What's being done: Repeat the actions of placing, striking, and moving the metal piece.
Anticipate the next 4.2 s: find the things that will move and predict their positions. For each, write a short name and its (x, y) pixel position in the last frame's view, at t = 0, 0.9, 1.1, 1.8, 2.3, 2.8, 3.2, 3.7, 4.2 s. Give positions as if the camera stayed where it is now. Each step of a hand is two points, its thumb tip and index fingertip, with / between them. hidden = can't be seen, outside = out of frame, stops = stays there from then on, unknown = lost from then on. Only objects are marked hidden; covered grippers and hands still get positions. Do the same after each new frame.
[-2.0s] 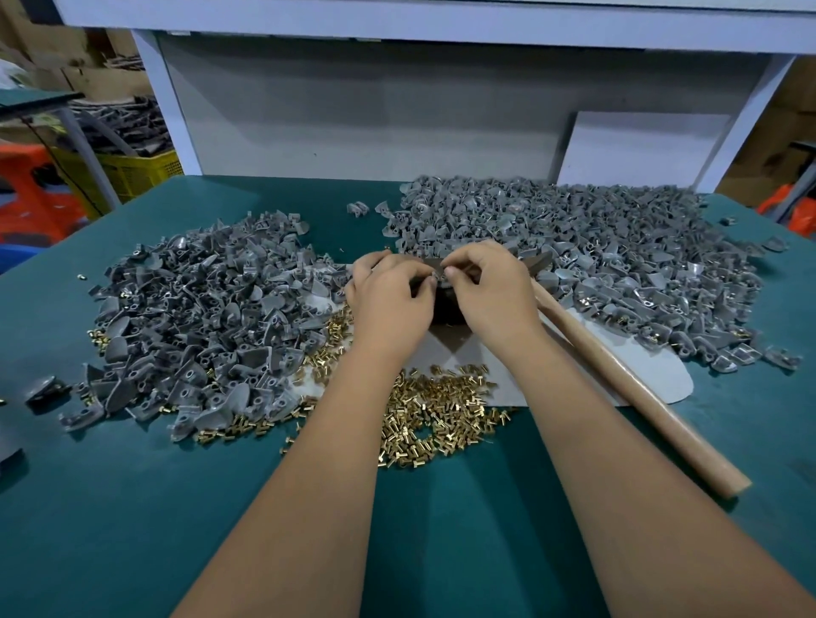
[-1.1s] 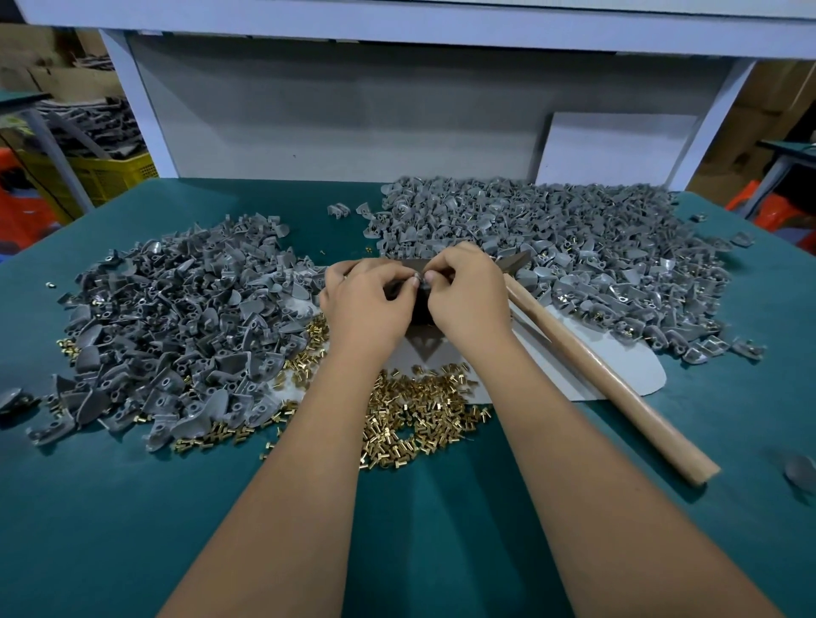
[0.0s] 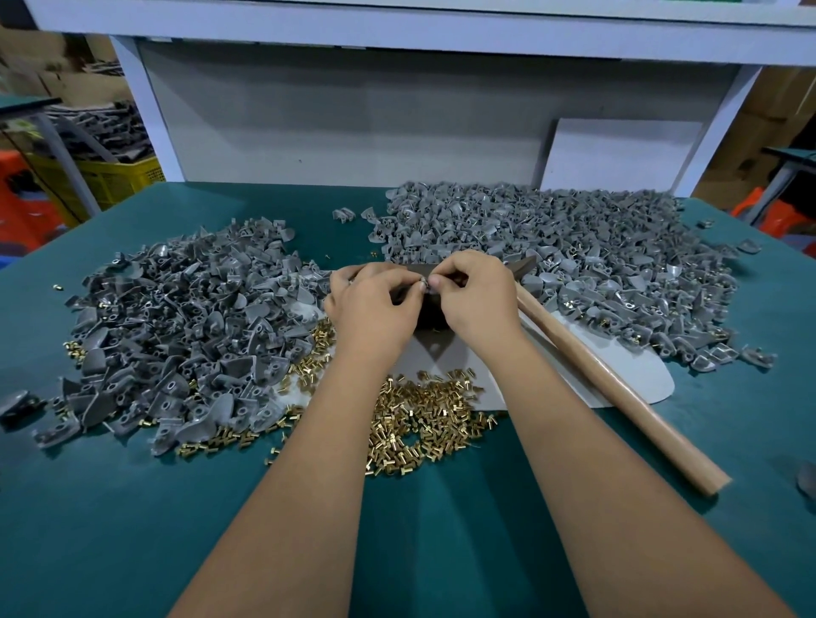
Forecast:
wooden-handled hammer: (604, 377) (609, 365) (599, 324) (626, 306) (599, 317) (622, 389) stops
right hand: (434, 276)/(430, 283) (531, 304)/(543, 307) (520, 250)/(528, 238) (488, 260)/(455, 221) (516, 240)/(495, 198) (445, 262)/(436, 270) (427, 268)/(428, 277) (434, 269)/(435, 279) (435, 273)/(434, 282)

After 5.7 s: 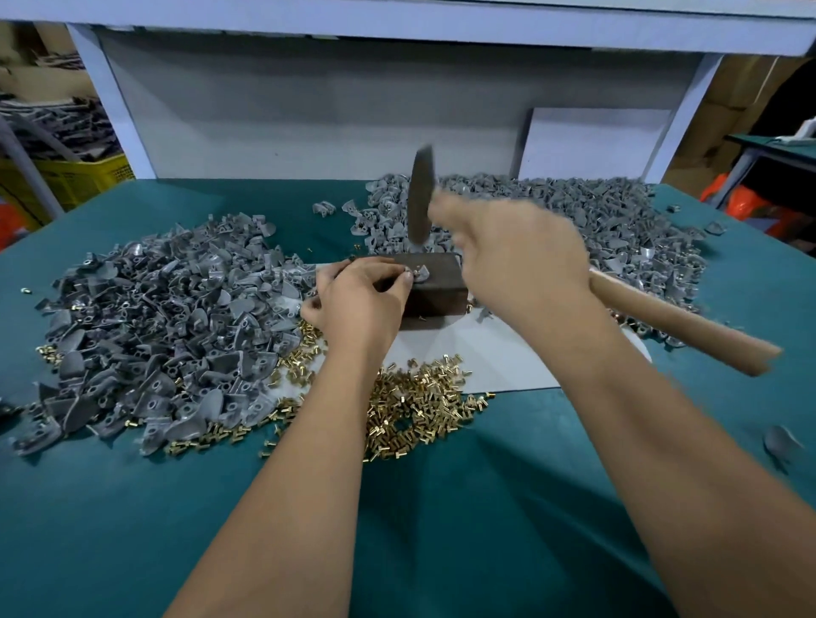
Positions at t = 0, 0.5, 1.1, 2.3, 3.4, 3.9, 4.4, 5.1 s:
wooden-handled hammer: (597, 284) (589, 296) (583, 310) (582, 309) (599, 357) stops
left hand: (408, 266)/(405, 267) (406, 265)/(405, 268) (408, 264)/(408, 268) (407, 264)/(408, 266) (407, 269)/(414, 276) (406, 264)/(413, 270) (388, 266)/(403, 251) (299, 308)/(310, 303)
right hand: (464, 231)/(427, 192) (466, 230)/(442, 185) (458, 240)/(438, 193) (460, 257)/(428, 218) (526, 287)/(524, 290) (412, 273)/(408, 260) (426, 250)/(472, 194) (347, 332)/(340, 329)

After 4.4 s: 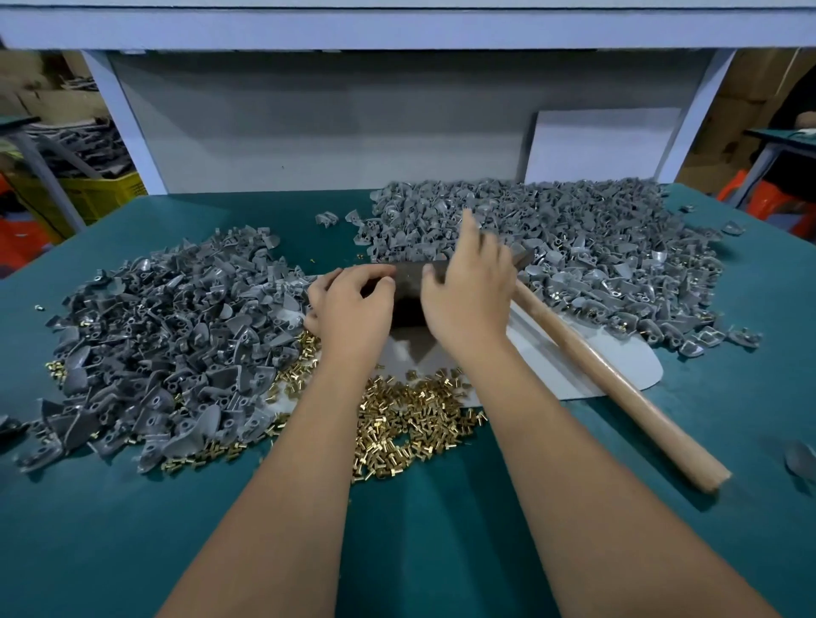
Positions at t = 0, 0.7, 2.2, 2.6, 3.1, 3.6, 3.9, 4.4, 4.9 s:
small gray metal piece: hidden hidden (375, 273) (387, 280) (400, 286) stops
left hand: (386, 278)/(400, 263) (298, 322)/(310, 317) (381, 272)/(385, 247) (397, 278)/(392, 270) (389, 281)/(395, 276) (392, 282)/(399, 276) stops
right hand: (425, 262)/(469, 204) (345, 346)/(339, 343) (430, 272)/(426, 267) (437, 275)/(430, 258) (421, 285)/(415, 243) (408, 280)/(404, 237) (406, 280)/(397, 236) (409, 274)/(394, 247) (409, 278)/(401, 279)

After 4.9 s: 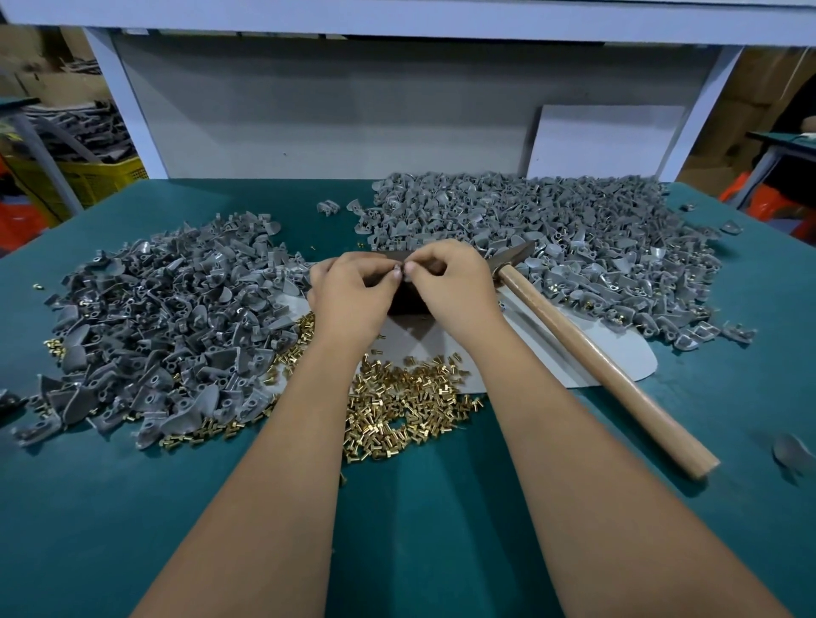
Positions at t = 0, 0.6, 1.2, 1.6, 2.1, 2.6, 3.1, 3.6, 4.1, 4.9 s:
right hand: (410, 264)/(402, 265) (410, 261)/(403, 268) (408, 259)/(403, 266) (407, 262)/(400, 268) (424, 252)/(409, 259) (414, 258)/(409, 268) (413, 259)/(408, 269) (415, 253)/(405, 261) (413, 261)/(408, 267) (521, 290)/(545, 287)

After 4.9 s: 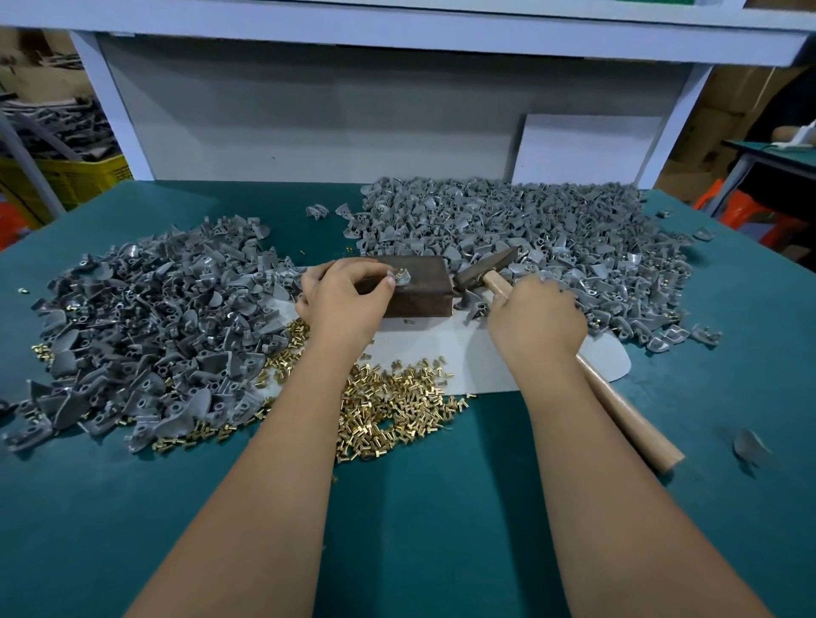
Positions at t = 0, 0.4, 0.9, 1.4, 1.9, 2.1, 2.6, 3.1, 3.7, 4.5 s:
wooden-handled hammer: (571, 356) (559, 317) (552, 316) (543, 308) (534, 295) (543, 335) (543, 324) (556, 297) (563, 360) (566, 366)
small gray metal piece: (400, 278) (402, 277) (401, 276) (403, 276) (398, 274) (398, 276) (402, 275) (402, 277) (399, 275) (419, 268)
left hand: (392, 270)/(395, 270) (390, 268)/(394, 269) (393, 267)/(394, 270) (393, 270)/(392, 271) (387, 265)/(394, 270) (386, 268)/(394, 273) (390, 271)/(394, 273) (388, 271)/(391, 275) (386, 269)/(390, 274) (417, 278)/(417, 263)
right hand: (505, 295)/(527, 292) (486, 256)/(494, 243) (456, 265)/(427, 222) (452, 244)/(428, 191) (485, 241)/(476, 181) (478, 269)/(471, 216) (455, 264)/(437, 215) (456, 254)/(429, 219) (497, 300)/(499, 295) (426, 273)/(419, 262)

